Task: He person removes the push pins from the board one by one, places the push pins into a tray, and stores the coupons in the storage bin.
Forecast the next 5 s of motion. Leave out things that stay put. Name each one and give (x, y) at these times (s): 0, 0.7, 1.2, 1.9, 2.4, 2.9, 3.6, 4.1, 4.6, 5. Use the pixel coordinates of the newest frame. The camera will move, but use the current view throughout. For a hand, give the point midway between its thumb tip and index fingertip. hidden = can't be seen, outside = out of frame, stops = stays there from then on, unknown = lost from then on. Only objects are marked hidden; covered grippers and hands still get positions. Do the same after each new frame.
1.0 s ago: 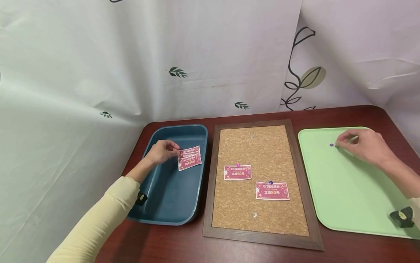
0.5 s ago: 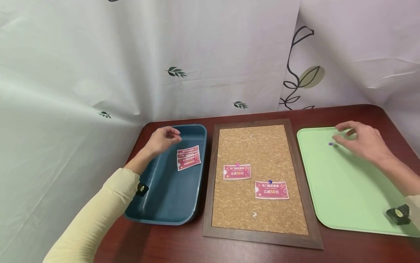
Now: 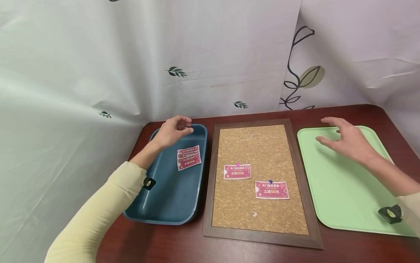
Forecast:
left hand: (188, 126) (221, 129) (240, 145) (255, 173) (258, 181) (259, 186) stops
right hand: (320, 129) (287, 147) (274, 165) (269, 182) stops

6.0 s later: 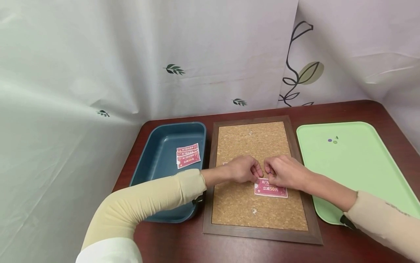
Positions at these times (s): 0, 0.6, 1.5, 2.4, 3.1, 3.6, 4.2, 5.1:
pink coupon: (270, 189) (264, 177) (224, 157) (195, 155) (189, 163) (188, 164) stops
left hand: (258, 182) (252, 169) (210, 151) (182, 151) (175, 158) (175, 160) (174, 162) (172, 151)
right hand: (270, 177) (270, 168) (298, 151) (325, 147) (335, 146) (329, 147) (326, 147) (333, 142)

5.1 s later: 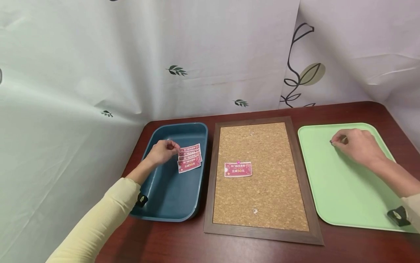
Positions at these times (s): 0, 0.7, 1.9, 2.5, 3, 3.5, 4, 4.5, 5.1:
left hand: (174, 151) (182, 134) (218, 141) (225, 156) (228, 162) (228, 164) stops
right hand: (335, 142) (323, 125) (250, 150) (239, 163) stops

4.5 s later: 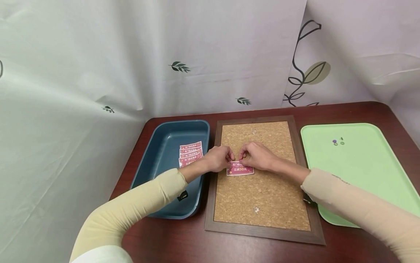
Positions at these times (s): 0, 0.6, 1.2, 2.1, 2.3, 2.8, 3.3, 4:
pink coupon: (240, 169) (240, 169) (239, 169) (240, 169) (240, 169) (238, 167) (236, 163) (224, 155)
pink push pin: (241, 161) (241, 161) (241, 161) (241, 160) (241, 160) (244, 156) (248, 152) (265, 141)
left hand: (230, 165) (230, 165) (230, 165) (230, 164) (230, 164) (229, 159) (226, 155) (214, 147)
right hand: (240, 162) (239, 163) (240, 163) (240, 162) (240, 162) (243, 160) (245, 157) (267, 145)

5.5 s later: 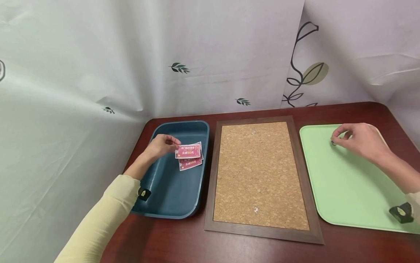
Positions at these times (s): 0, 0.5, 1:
pink coupon: (188, 151) (187, 160) (189, 162)
left hand: (175, 147) (174, 156) (176, 159)

